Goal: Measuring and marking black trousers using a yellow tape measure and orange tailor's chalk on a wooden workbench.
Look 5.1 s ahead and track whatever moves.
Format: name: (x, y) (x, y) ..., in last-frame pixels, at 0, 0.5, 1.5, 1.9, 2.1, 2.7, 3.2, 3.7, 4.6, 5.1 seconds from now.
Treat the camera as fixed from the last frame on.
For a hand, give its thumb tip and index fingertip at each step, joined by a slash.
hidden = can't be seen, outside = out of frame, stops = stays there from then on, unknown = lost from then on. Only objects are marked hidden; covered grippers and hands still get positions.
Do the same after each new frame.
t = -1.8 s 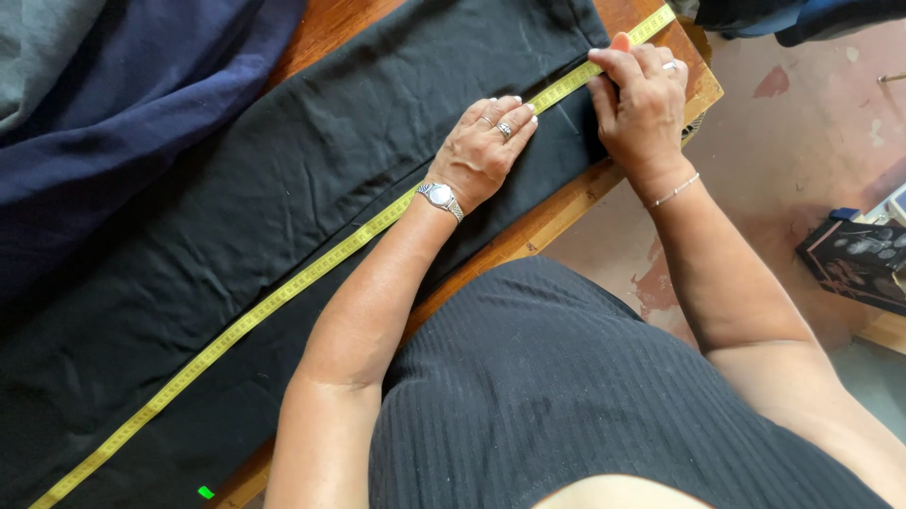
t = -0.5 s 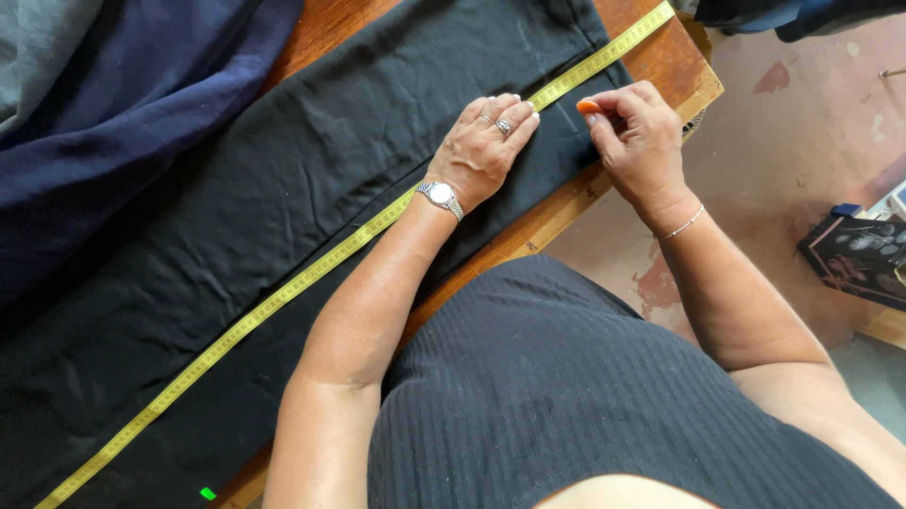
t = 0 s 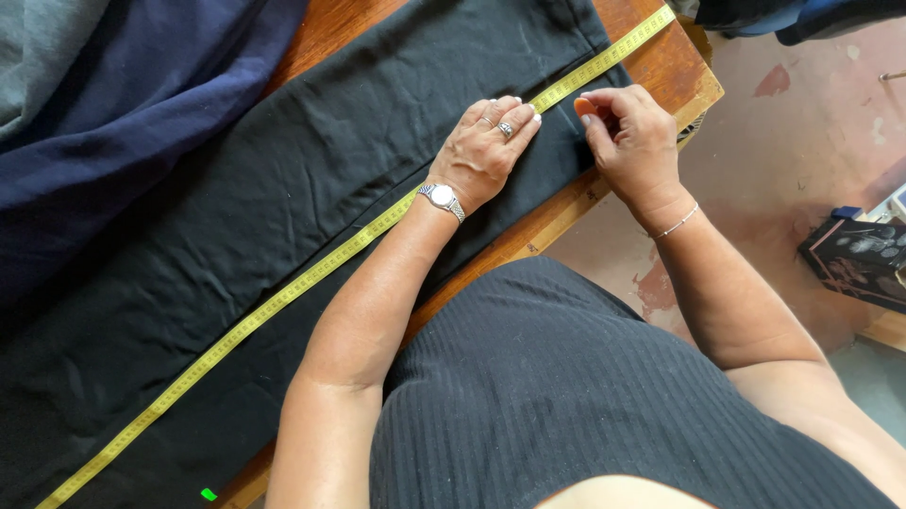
orange tailor's chalk: (583, 107) (573, 101) (577, 102) (574, 102) (575, 102) (578, 102) (619, 78) (541, 142) (549, 135) (555, 119)
right hand: (586, 109)/(585, 101) (580, 102)/(575, 90) (582, 102)/(577, 90) (580, 101)/(575, 91) (581, 103)/(575, 91) (584, 106)/(581, 89) (623, 82)/(619, 76) (543, 137)/(550, 138) (548, 135)/(559, 137) (551, 129)/(555, 113)

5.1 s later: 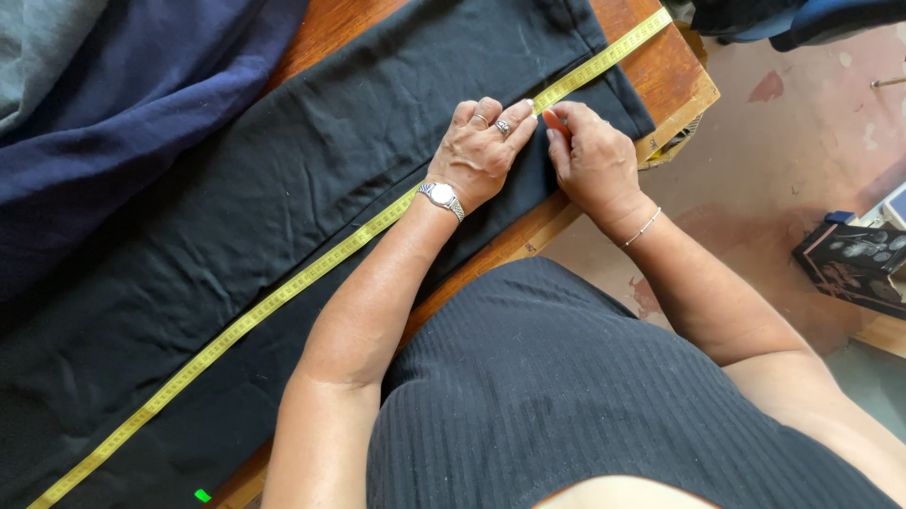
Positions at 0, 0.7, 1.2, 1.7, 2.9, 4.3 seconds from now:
orange tailor's chalk: (552, 120) (553, 119) (619, 72) (621, 96) (577, 103) (573, 110)
right hand: (548, 130)/(551, 114) (544, 126)/(543, 103) (614, 81)/(618, 60) (618, 100)/(622, 90) (579, 106)/(577, 89) (572, 112)/(569, 100)

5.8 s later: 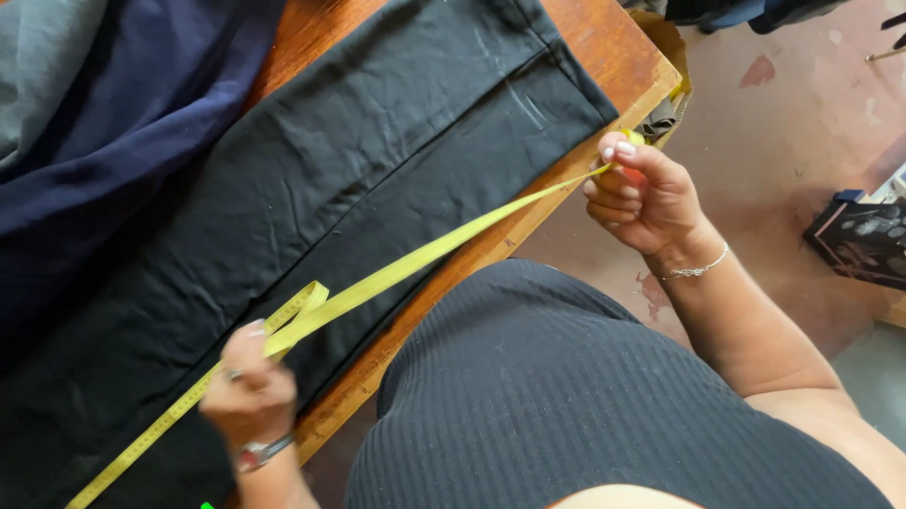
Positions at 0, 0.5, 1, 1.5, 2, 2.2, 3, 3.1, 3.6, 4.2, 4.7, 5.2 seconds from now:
yellow tape measure: (354, 296) (310, 309) (318, 305) stops
left hand: (265, 349)/(261, 334) (489, 259)/(497, 234) (527, 213)/(542, 180) (516, 172)/(499, 189) (488, 191)/(492, 175) (490, 171)/(490, 151) (500, 159)/(527, 143) (499, 159)/(527, 143) (503, 159)/(529, 145) (507, 160)/(532, 142) (502, 174)/(533, 157) (525, 167)/(536, 160)
right hand: (617, 151)/(613, 158) (469, 273)/(457, 258) (542, 205)/(534, 197) (611, 123)/(602, 103) (590, 105)/(591, 107) (589, 108)/(589, 109) (586, 95)/(598, 87) (584, 93)/(596, 90) (583, 95)/(591, 94) (603, 92)/(617, 95) (598, 114)/(608, 118) (594, 113)/(607, 116)

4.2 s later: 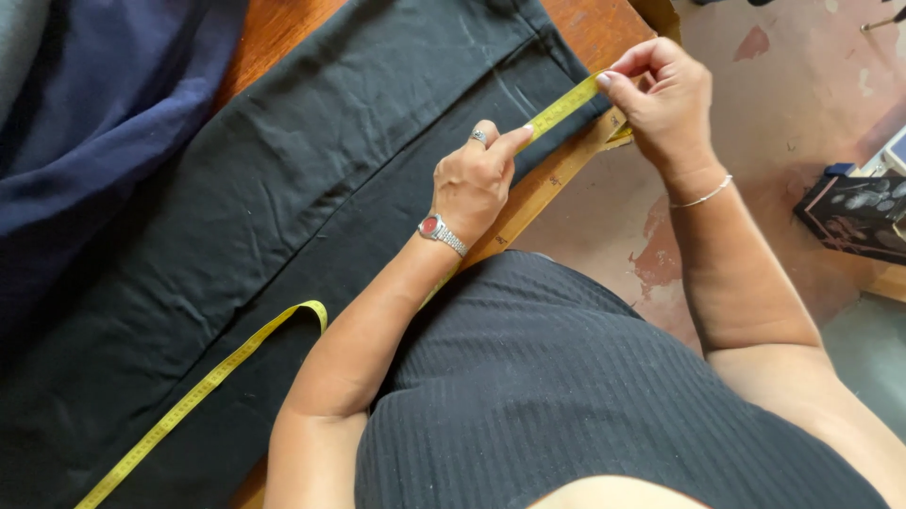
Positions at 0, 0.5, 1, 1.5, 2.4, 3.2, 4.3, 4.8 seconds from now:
yellow tape measure: (311, 304) (311, 302) (309, 306) (313, 304) (312, 304) (313, 303) (388, 252) (387, 255)
orange tailor's chalk: hidden hidden hidden (616, 149) (571, 144) (620, 123) hidden hidden
left hand: (500, 151)/(527, 131) (495, 164)/(528, 146) (520, 157)/(531, 149) (517, 151)/(535, 140) (526, 159)/(534, 153) (522, 168)/(511, 147) (439, 26)/(423, 44) (434, 30)/(419, 44)
right hand: (601, 76)/(615, 79) (595, 98)/(606, 103) (590, 97)/(605, 100) (621, 153)/(620, 135) (567, 148)/(572, 134) (624, 115)/(614, 118) outside outside

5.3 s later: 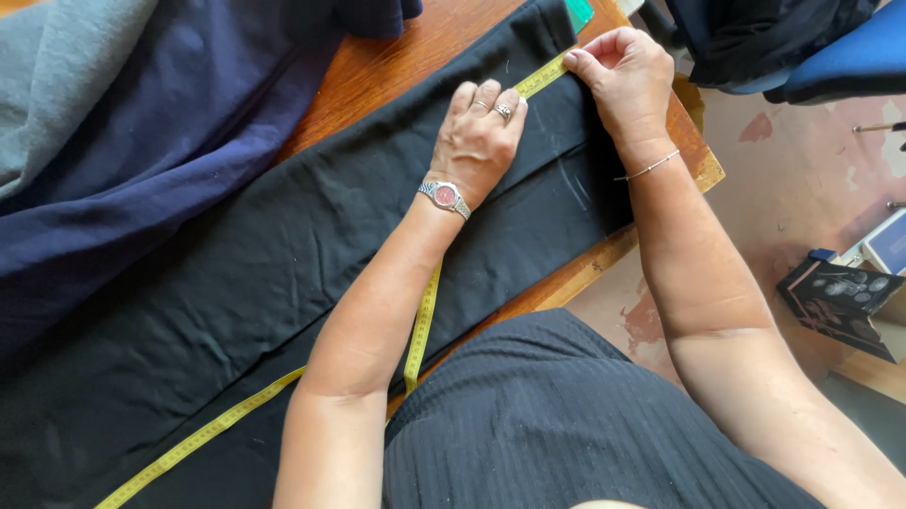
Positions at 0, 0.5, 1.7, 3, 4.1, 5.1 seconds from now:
yellow tape measure: (423, 318) (423, 322) (423, 323) (425, 295) (425, 286) (427, 297)
orange tailor's chalk: hidden (583, 70) (541, 94) hidden (510, 29) (656, 82)
left hand: (511, 102)/(521, 97) (509, 104)/(518, 105) (509, 103)/(518, 108) (485, 59)/(493, 58) (484, 61)/(498, 55) (496, 68)/(486, 48)
right hand: (566, 55)/(585, 60) (582, 69)/(576, 52) (543, 98)/(544, 97) (577, 61)/(562, 24) (523, 27)/(522, 28) (661, 87)/(663, 82)

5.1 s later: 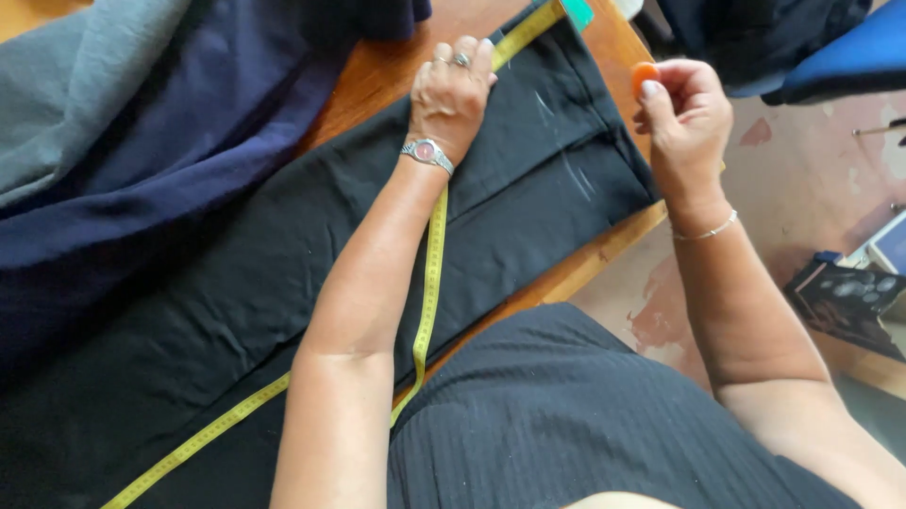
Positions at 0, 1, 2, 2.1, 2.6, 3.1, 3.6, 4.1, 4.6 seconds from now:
yellow tape measure: (430, 290) (438, 356) (438, 333) (437, 334) (435, 338) (434, 339) (433, 332) (361, 365) (362, 374)
orange tailor's chalk: (644, 76) (648, 170) (594, 165) (592, 155) (565, 140) (561, 139) (697, 170) (571, 247) hidden
left hand: (493, 69)/(484, 50) (548, 146)/(547, 154) (541, 137)/(544, 141) (540, 136)/(543, 141) (533, 135)/(538, 143) (534, 134)/(538, 146) (530, 158)/(509, 147) (578, 293)/(572, 299) (525, 384)/(523, 358)
right hand: (648, 81)/(651, 76) (651, 171)/(653, 170) (598, 167)/(606, 170) (594, 158)/(601, 160) (569, 140)/(569, 137) (563, 136)/(567, 135) (699, 171)/(705, 164) (570, 302)/(563, 260) (614, 255)/(631, 245)

